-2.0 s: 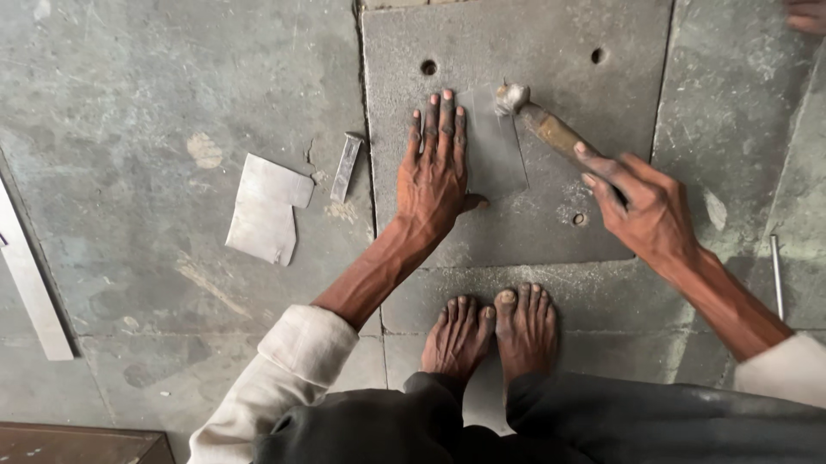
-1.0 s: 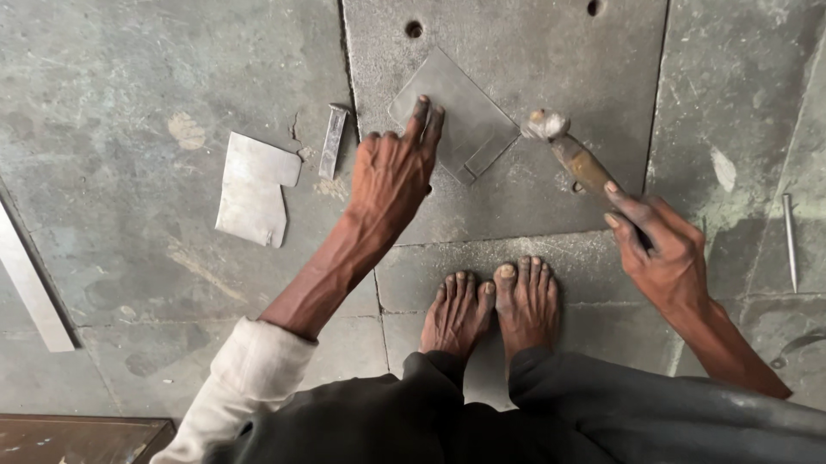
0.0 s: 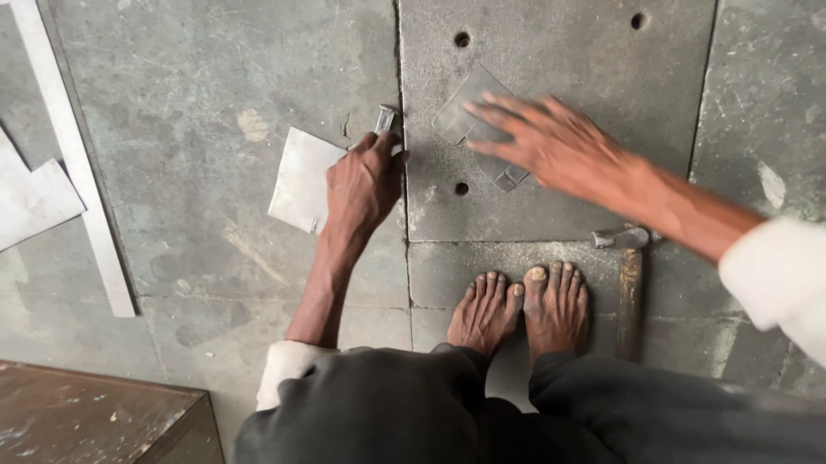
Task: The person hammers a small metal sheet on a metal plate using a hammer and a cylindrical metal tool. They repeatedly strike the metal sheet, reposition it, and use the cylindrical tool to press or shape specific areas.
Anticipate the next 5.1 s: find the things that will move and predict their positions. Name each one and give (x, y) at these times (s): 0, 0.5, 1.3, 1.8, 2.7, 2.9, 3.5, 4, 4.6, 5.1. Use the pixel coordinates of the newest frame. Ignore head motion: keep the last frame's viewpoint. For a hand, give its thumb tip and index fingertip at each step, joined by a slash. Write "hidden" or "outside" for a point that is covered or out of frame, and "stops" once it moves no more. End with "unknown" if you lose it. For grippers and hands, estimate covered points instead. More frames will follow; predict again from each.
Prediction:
notched gray metal sheet with scribed lines: (484, 119) (524, 75) (555, 97) (555, 97) (555, 97) (555, 97) (555, 97) (562, 65) (561, 65) (572, 48)
flat steel chisel: (383, 126) (369, 133) (308, 59) stops
thin cylindrical steel punch: outside outside outside outside (652, 102) (571, 68) (462, 77) (454, 45) (494, 58) (586, 58)
small steel nut: hidden hidden hidden outside outside (817, 347) (521, 116) (521, 116) hidden hidden
left hand: (398, 150)/(394, 145) (388, 159)/(360, 141) (413, 137)/(415, 116) (441, 85)/(443, 66) (626, 78)/(608, 81) (550, 83)/(536, 83) (475, 92)/(467, 77) (449, 61)/(454, 52) (485, 58)/(490, 62) (578, 87)/(558, 81)
right hand: (537, 144)/(476, 140) (561, 133)/(578, 85) (725, 223)/(735, 197) outside outside (786, 359)/(807, 340) (632, 140)/(642, 108) (605, 89)/(597, 81) (601, 91)/(594, 75) (664, 114)/(698, 84)

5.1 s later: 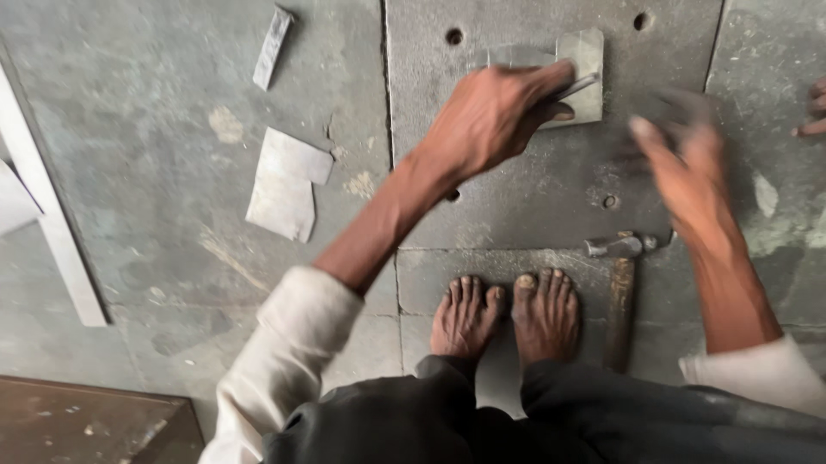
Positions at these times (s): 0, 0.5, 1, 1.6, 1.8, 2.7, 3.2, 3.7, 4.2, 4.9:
wooden-handled hammer: (621, 290) (651, 288) outside (679, 197) (636, 252) (685, 178) (685, 178) (685, 178) (685, 178) (794, 250)
notched gray metal sheet with scribed lines: (555, 71) (544, 105) (536, 162) (532, 131) (500, 127) (525, 121) (486, 111) (453, 93) (449, 93) (464, 93)
thin cylindrical steel punch: (568, 90) (523, 142) (508, 195) (511, 179) (468, 175) (462, 175) (398, 154) (441, 108) (476, 110) (526, 155)
left hand: (560, 112)/(541, 105) (520, 145)/(516, 137) (505, 178)/(508, 168) (498, 178)/(512, 159) (474, 170)/(490, 152) (451, 171)/(479, 154) (418, 138)/(423, 130) (447, 104)/(451, 103) (485, 111)/(491, 107) (519, 155)/(517, 146)
right hand: (644, 137)/(676, 106) (655, 357)/(680, 337) (662, 341)/(686, 317) (649, 315)/(676, 282) (677, 301)/(706, 272) (666, 209)/(674, 175) (523, 111)/(529, 97) (501, 108)/(509, 103) (521, 103)/(526, 87) (686, 299)/(703, 287)

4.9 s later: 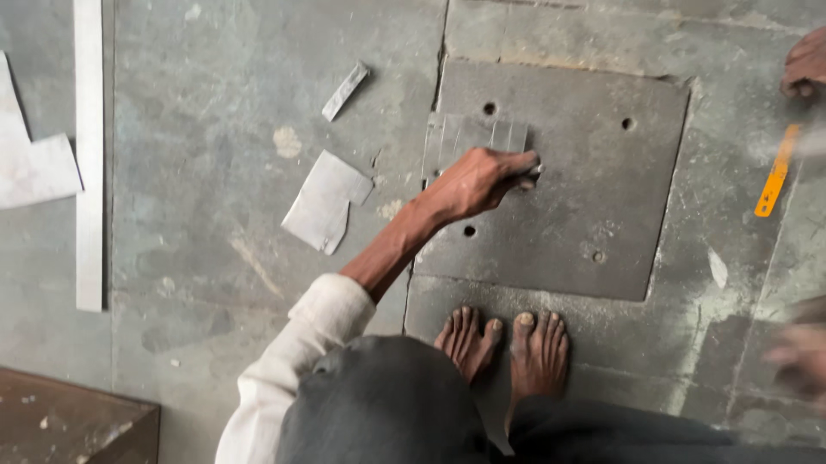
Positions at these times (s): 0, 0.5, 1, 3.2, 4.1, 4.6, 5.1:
wooden-handled hammer: (712, 232) (765, 274) (639, 200) (621, 253) (633, 167) (521, 123) (579, 135)
notched gray metal sheet with scribed lines: (480, 139) (480, 139) (480, 139) (514, 217) (474, 152) (473, 153) (478, 159)
thin cylindrical steel punch: (534, 170) (528, 173) (516, 178) hidden hidden hidden hidden
left hand: (522, 182)/(521, 174) (515, 189)/(515, 178) (508, 183)/(512, 172) (484, 218)/(475, 223) (482, 208)/(457, 116) stops
right hand: (641, 332)/(654, 326) (628, 309)/(642, 289) (658, 287)/(666, 258) (589, 253)/(598, 242) (566, 218)/(568, 200) (562, 208)/(575, 189) (600, 226)/(608, 213)

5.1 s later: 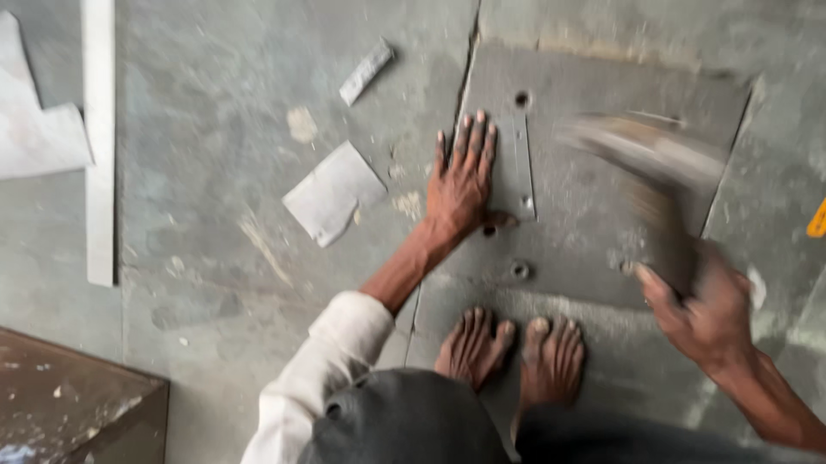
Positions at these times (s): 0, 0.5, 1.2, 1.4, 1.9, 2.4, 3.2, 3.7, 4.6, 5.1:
wooden-handled hammer: (656, 200) (741, 373) (637, 283) (637, 280) (596, 174) (607, 170) (619, 156) (606, 177) (616, 207) (610, 234)
notched gray metal sheet with scribed lines: (506, 168) (506, 169) (509, 188) (515, 170) (526, 162) (523, 171) (530, 171) (530, 173) (529, 160) (530, 161)
left hand: (510, 222)/(488, 121) (509, 231)/(490, 128) (514, 175)/(502, 158) (512, 243)/(524, 213) (510, 225)/(512, 127) (515, 227)/(510, 130) (514, 229)/(513, 127) (516, 225)/(515, 122) stops
right hand: (642, 268)/(652, 250) (610, 313)/(626, 287) (653, 346)/(676, 336) (638, 338)/(655, 332) (626, 236)/(649, 221) (625, 233)/(646, 210) (624, 227)/(646, 214) (624, 235)/(645, 222) (624, 270)/(646, 259) (623, 288)/(645, 272)

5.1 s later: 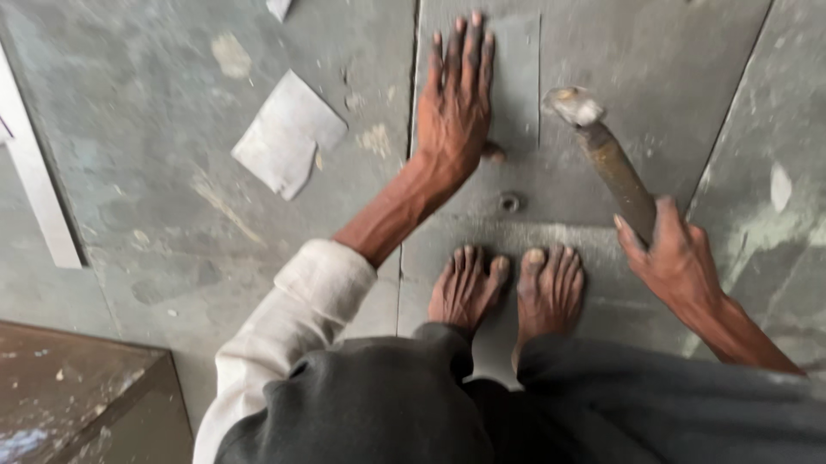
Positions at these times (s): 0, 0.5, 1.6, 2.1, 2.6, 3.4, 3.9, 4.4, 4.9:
wooden-handled hammer: (608, 161) (617, 178) (690, 171) outside (635, 53) (634, 151) (673, 131) (678, 147) (662, 69)
notched gray metal sheet with scribed lines: (508, 82) (510, 77) (529, 72) (531, 74) (532, 87) (539, 55) (548, 61) (549, 10) (561, 19)
left hand: (497, 156)/(485, 31) (498, 152)/(485, 22) (524, 160)/(546, 90) (509, 157)/(526, 25) (512, 154)/(529, 28) (514, 145)/(534, 13) (533, 136)/(555, 3) (535, 104)/(556, 55) (515, 93)/(549, 51)
right hand: (622, 222)/(648, 202) (634, 243)/(656, 220) (680, 246)/(712, 193) (658, 127)/(669, 70) (656, 152)/(657, 100) (640, 218)/(645, 186) (669, 216)/(678, 176) (675, 223)/(692, 179) (662, 165)/(669, 120)

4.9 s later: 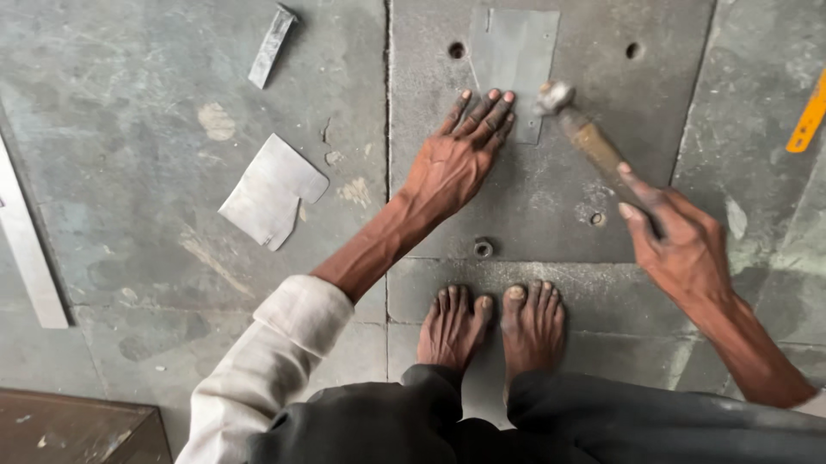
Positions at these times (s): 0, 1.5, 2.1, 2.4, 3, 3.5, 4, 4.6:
wooden-handled hammer: (594, 144) (581, 185) (657, 110) (599, 98) (584, 197) (637, 313) stops
notched gray metal sheet with scribed lines: (514, 72) (515, 74) (502, 119) (502, 121) (501, 110) (496, 116) (506, 94) (577, 97)
flat steel chisel: (271, 46) (271, 46) (271, 46) (271, 46) (271, 46) (271, 46) (271, 46) (261, 11)
small steel nut: (483, 247) (483, 247) (483, 247) (483, 247) (483, 247) (483, 247) (483, 247) (542, 168)
left hand: (478, 140)/(507, 100) (533, 57)/outside (484, 187)/(486, 62) (486, 185)/(487, 58) (484, 182)/(489, 58) (430, 247)/(429, 228) (325, 362)/(313, 344) (264, 55)/(228, 13)
right hand: (622, 205)/(622, 165) (593, 249)/(597, 212) (654, 198)/(666, 151) (619, 166)/(618, 125) (609, 253)/(607, 221) (636, 223)/(635, 203) (485, 165)/(482, 98) (536, 180)/(542, 168)

